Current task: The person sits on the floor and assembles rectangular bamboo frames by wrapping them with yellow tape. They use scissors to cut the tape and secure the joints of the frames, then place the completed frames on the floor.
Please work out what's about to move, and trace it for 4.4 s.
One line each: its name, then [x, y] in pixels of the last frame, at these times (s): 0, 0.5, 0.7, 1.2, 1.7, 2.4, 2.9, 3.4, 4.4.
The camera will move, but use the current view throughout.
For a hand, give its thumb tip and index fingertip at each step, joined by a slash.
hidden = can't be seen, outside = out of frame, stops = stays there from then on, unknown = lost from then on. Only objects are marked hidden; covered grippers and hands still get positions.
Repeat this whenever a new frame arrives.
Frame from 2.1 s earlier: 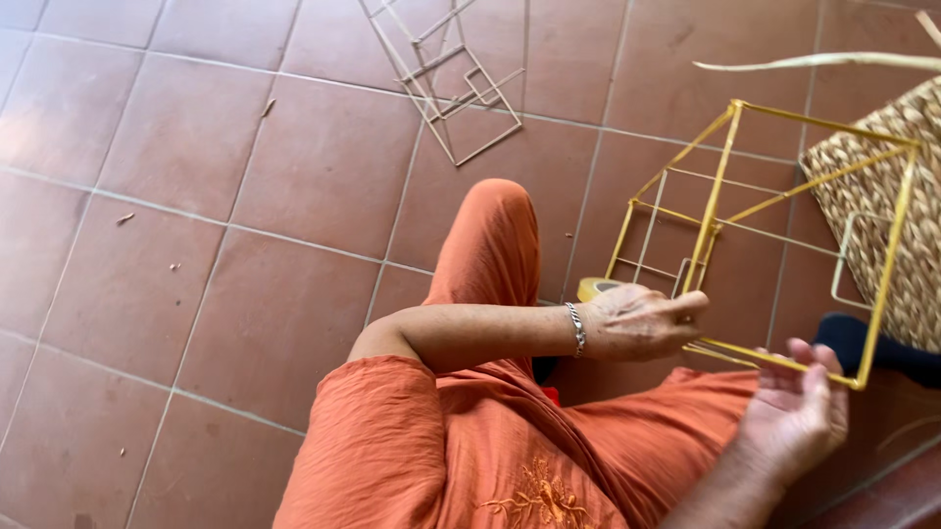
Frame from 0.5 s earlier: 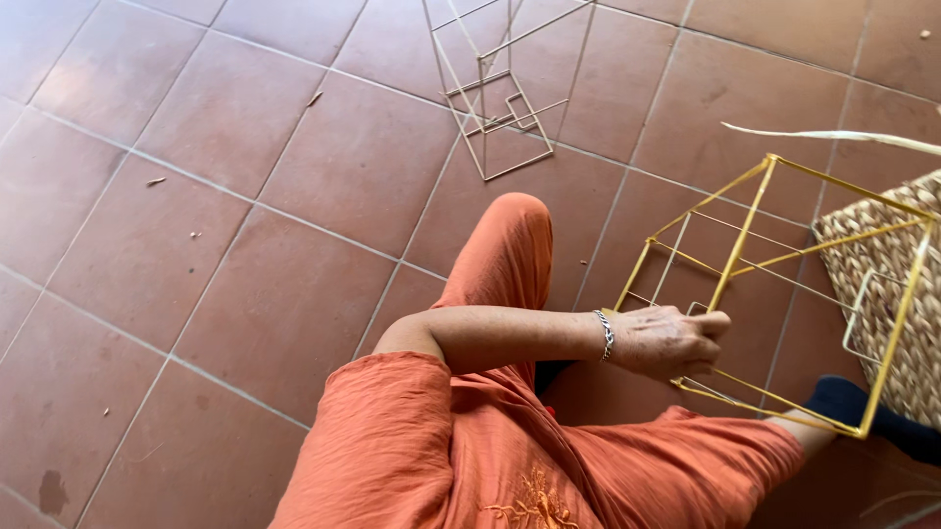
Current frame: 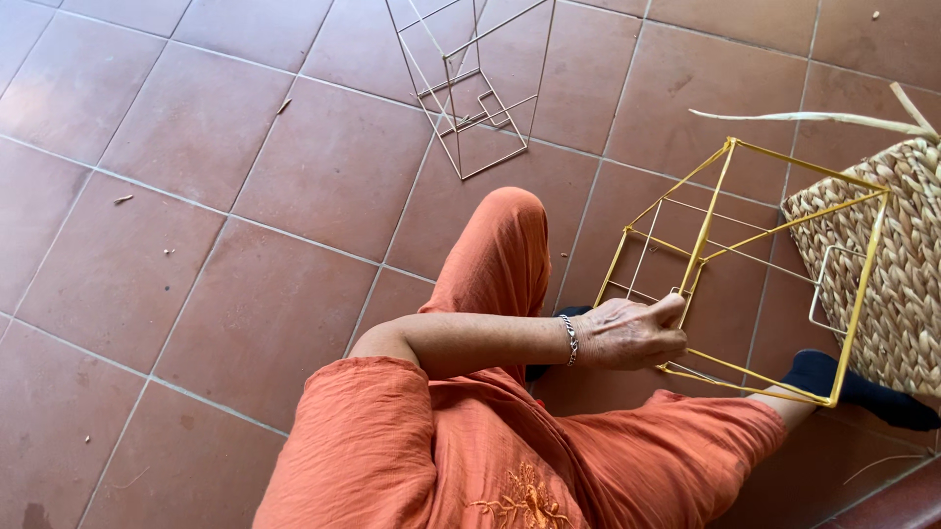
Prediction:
yellow-taped rectangular frame: [743, 272] [750, 273] [750, 289] [732, 294] [741, 295] [731, 297] [729, 291] [731, 283] [731, 283]
roll of yellow tape: hidden [651, 336] [641, 346] [631, 351] [621, 356] [612, 373] [609, 371] [585, 375] [645, 420]
dark metal scissors: hidden hidden outside outside [662, 442] [658, 437] [649, 422] [643, 436] outside
left hand: [666, 357]/[662, 346] [661, 353]/[688, 312] [650, 351]/[660, 332] [636, 355]/[630, 339] [633, 360]/[626, 351] [627, 368]/[622, 361] [629, 364]/[621, 358] [603, 366]/[597, 361] [647, 426]/[656, 415]

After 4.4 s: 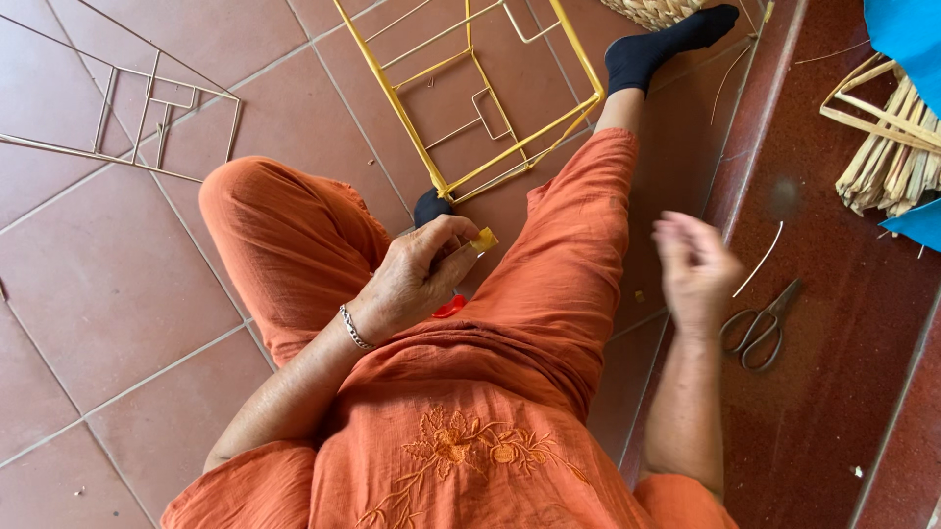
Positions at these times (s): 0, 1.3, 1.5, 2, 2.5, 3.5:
yellow-taped rectangular frame: [470, 76] [470, 76] [470, 76] [445, 32] [444, 33] [447, 2]
roll of yellow tape: [468, 250] [340, 98] [345, 91] [348, 97] [343, 92] [336, 82]
left hand: [474, 253]/[473, 237] [353, 75]/[322, 68] [368, 61]/[333, 68] [395, 56]/[351, 49] [397, 49]/[387, 39] outside/[398, 4]
right hand: [669, 229]/[672, 219] outside outside outside outside outside

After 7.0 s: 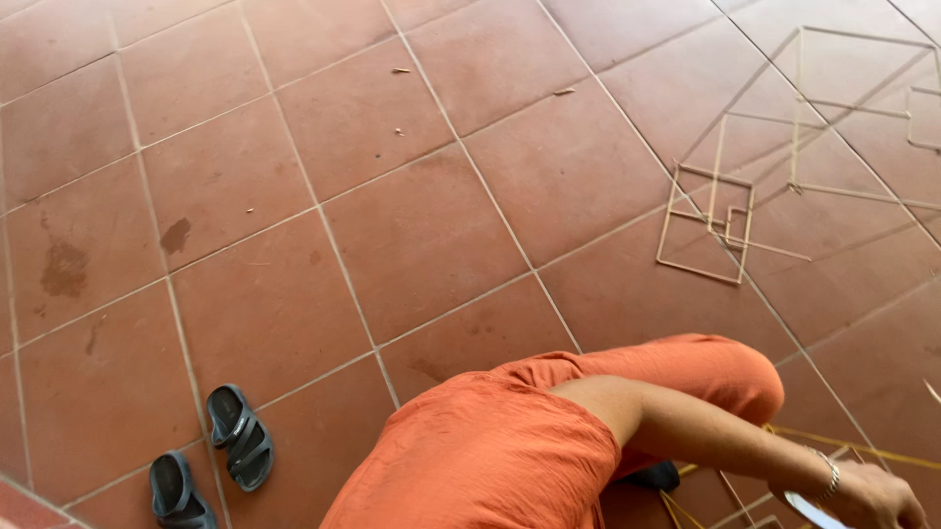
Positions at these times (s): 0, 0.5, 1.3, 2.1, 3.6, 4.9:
yellow-taped rectangular frame: [779, 485] outside outside outside outside outside
roll of yellow tape: [810, 508] outside outside outside hidden hidden
right hand: outside/[841, 498] outside outside outside outside outside

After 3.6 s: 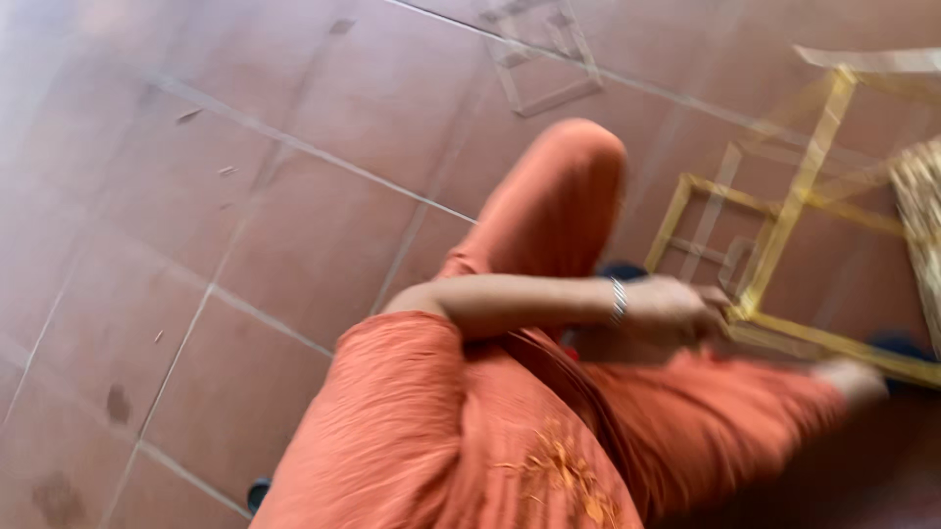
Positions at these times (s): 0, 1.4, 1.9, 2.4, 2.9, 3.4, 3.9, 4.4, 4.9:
yellow-taped rectangular frame: [801, 228] [760, 289] [831, 363] [831, 391] [873, 352] outside stops
roll of yellow tape: hidden hidden [738, 170] [654, 373] [688, 383] [731, 393] [748, 377] [774, 328] [757, 251]
right hand: [847, 469]/[864, 462] [785, 424]/[761, 413] outside/[926, 432] outside [928, 505]/[931, 477] [826, 453]/[849, 448] [816, 412]/[826, 420] [920, 395]/[904, 405] outside

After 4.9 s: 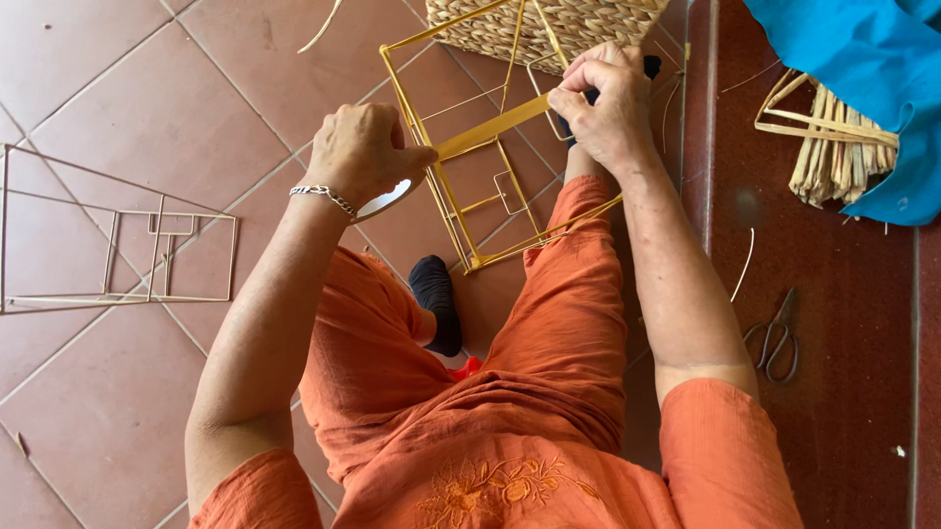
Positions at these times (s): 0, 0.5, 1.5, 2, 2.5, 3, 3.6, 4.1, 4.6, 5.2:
yellow-taped rectangular frame: [493, 140] [488, 138] [474, 136] [486, 121] [487, 129] [488, 139] [490, 123] stops
roll of yellow tape: [381, 194] [381, 188] hidden hidden hidden hidden [412, 196] [416, 195] [405, 186] [406, 187]
dark metal scissors: [775, 338] [775, 338] [775, 338] [775, 338] [775, 338] [775, 338] [767, 334] [774, 294] [467, 197] [414, 166]
left hand: [433, 158]/[394, 161] [423, 156]/[392, 163] [436, 153]/[431, 147] [442, 114]/[438, 115] [466, 117]/[459, 119] [432, 146]/[418, 152] [390, 170]/[395, 158] [426, 155]/[418, 151] [412, 151]/[409, 142] [413, 146]/[409, 144]
right hand: [555, 96]/[565, 95] [536, 110]/[551, 109] [537, 99]/[539, 110] [536, 71]/[525, 77] [532, 79]/[535, 86] [698, 145]/[705, 139] [751, 350]/[774, 335] [771, 273]/[780, 273] [550, 181]/[468, 200] [473, 140]/[454, 196]

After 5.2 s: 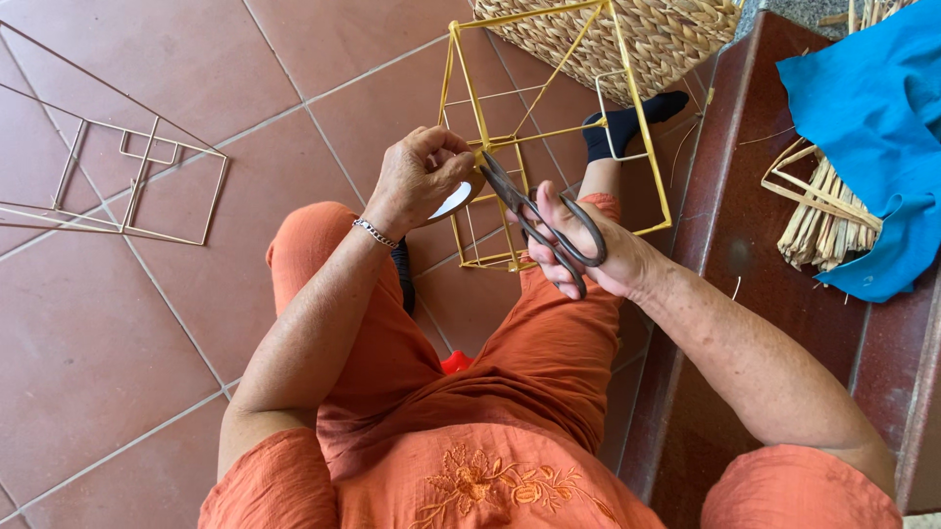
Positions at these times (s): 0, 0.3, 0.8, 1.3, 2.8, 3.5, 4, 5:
yellow-taped rectangular frame: [551, 140] [551, 140] [551, 140] [546, 174] [487, 211] [506, 200] stops
roll of yellow tape: [450, 197] [450, 203] [447, 237] hidden [445, 161] [485, 204] [514, 235] [478, 219]
dark metal scissors: [541, 223] [534, 212] [611, 227] [744, 370] [740, 388] stops
left hand: [468, 159]/[462, 154] [470, 162]/[466, 160] [458, 222]/[454, 216] [508, 306]/[505, 301] [447, 109]/[440, 111] [517, 267]/[526, 252] [500, 252]/[500, 236] [484, 196]/[481, 184]
right hand: [559, 185]/[506, 222] [539, 175]/[505, 214] [621, 234]/[543, 205] [718, 366]/[761, 367] [563, 291]/[555, 277] [530, 258]/[537, 258] [552, 202]/[557, 205] [552, 189]/[569, 178]

